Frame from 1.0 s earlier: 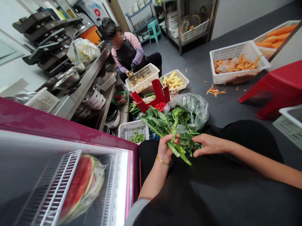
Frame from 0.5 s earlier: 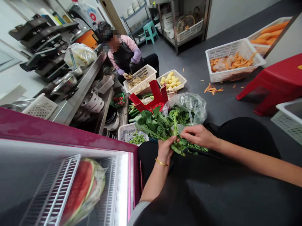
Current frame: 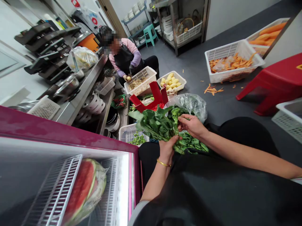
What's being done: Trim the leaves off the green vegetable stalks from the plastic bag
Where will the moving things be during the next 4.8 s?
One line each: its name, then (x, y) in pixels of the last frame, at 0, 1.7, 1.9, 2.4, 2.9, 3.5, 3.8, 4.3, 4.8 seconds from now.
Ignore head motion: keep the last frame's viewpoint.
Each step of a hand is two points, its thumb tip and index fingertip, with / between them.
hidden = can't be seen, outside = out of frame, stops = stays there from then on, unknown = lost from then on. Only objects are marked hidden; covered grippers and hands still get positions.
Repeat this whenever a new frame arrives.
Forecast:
bunch of leafy green stalks: (168, 129) (184, 127) (180, 126) (168, 135) (166, 136) (171, 131) (173, 127) (174, 130) (176, 132)
left hand: (180, 136)/(176, 132) (190, 131)/(191, 125) (187, 133)/(187, 130) (176, 133)/(175, 133) (172, 134)/(173, 135) (178, 129)/(178, 130) (182, 130)/(178, 129) (183, 135)/(182, 133) (183, 134)/(183, 133)
right hand: (177, 117)/(179, 121) (221, 114)/(217, 119) (188, 125)/(194, 130) (179, 129)/(181, 130) (198, 148)/(198, 146) (188, 138)/(183, 132) (182, 124)/(184, 126) (182, 119)/(183, 121) (188, 126)/(188, 130)

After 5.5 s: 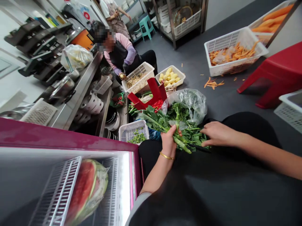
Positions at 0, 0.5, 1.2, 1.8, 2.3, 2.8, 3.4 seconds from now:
bunch of leafy green stalks: (169, 129) (172, 129) (181, 128) (177, 129) (177, 125) (180, 118) (169, 126)
left hand: (176, 125)/(175, 126) (180, 126)/(179, 127) (186, 128)/(188, 129) (181, 126)/(183, 129) (187, 123)/(186, 124) (189, 120)/(189, 117) (177, 133)/(177, 132)
right hand: (194, 139)/(198, 136) (190, 137)/(193, 137) (193, 118)/(188, 118) (185, 121)/(183, 118) (190, 128)/(190, 127) (220, 116)/(215, 119) (175, 127)/(179, 130)

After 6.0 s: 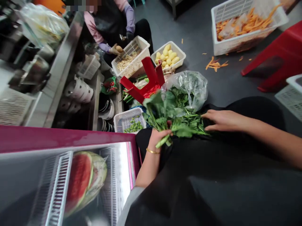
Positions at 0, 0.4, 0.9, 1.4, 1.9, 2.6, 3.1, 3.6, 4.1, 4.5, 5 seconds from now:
bunch of leafy green stalks: (163, 121) (166, 115) (157, 116) (159, 118) (161, 119) (169, 127) (171, 117) (184, 119) (163, 122) (169, 124) (170, 121)
left hand: (174, 133)/(172, 125) (174, 117)/(174, 114) (170, 120)/(165, 118) unknown
right hand: (197, 128)/(197, 123) (172, 102)/(176, 104) (173, 126)/(178, 127) (181, 138)/(185, 136) (173, 104)/(178, 109) (175, 109)/(174, 105) (185, 122)/(181, 119) unknown

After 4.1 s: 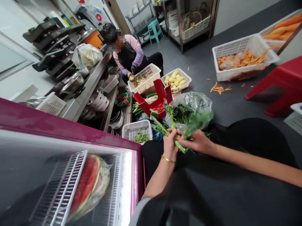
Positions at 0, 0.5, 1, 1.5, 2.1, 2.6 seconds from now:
bunch of leafy green stalks: (171, 131) (176, 133) (177, 130) (171, 131) (179, 129) (179, 127)
left hand: (178, 130)/(175, 132) (188, 135)/(184, 134) (184, 132)/(185, 133) (179, 130)/(176, 131) (186, 132)/(185, 133) (187, 132)/(184, 132)
right hand: (181, 133)/(184, 135) (182, 119)/(185, 125) (183, 119)/(186, 126) (192, 133)/(194, 129) (183, 120)/(185, 124) (183, 121)/(189, 125)

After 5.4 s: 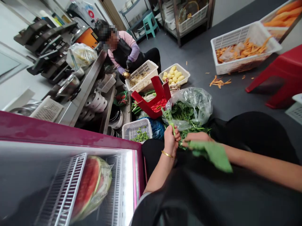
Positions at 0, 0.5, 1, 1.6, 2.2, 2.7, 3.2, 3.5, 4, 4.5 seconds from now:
bunch of leafy green stalks: (171, 123) (173, 125) (177, 126) (175, 127) (177, 124) (177, 127) (172, 127) (182, 128) (212, 118) hidden
handful of green leaves: (211, 154) (204, 117) (201, 161) (201, 133) (202, 111) (202, 116) (200, 120) hidden hidden hidden
left hand: (173, 123)/(177, 128) (174, 125)/(179, 130) (175, 124)/(179, 130) (174, 125)/(180, 130) (176, 126)/(179, 131) (174, 127)/(180, 133) (170, 125)/(177, 129) (181, 127)/(187, 133) (202, 125)/(207, 131) (181, 120)/(181, 117)
right hand: (185, 128)/(188, 133) (186, 134)/(190, 138) (185, 143)/(185, 140) unknown

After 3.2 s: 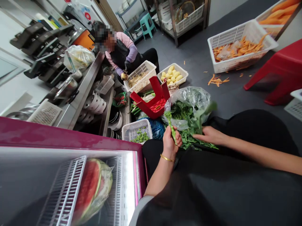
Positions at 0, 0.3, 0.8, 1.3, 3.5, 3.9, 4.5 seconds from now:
bunch of leafy green stalks: (172, 127) (182, 127) (212, 117) hidden hidden hidden hidden
bunch of leafy green stalks: hidden hidden hidden hidden (187, 127) (182, 123) (180, 122)
left hand: (170, 125)/(176, 128) (181, 127)/(187, 132) (202, 125)/(206, 130) (180, 120)/(181, 116) (188, 134)/(198, 137) (189, 130)/(187, 127) (175, 124)/(175, 124)
right hand: (193, 140)/(203, 144) (181, 120)/(185, 124) (211, 111)/(210, 118) unknown

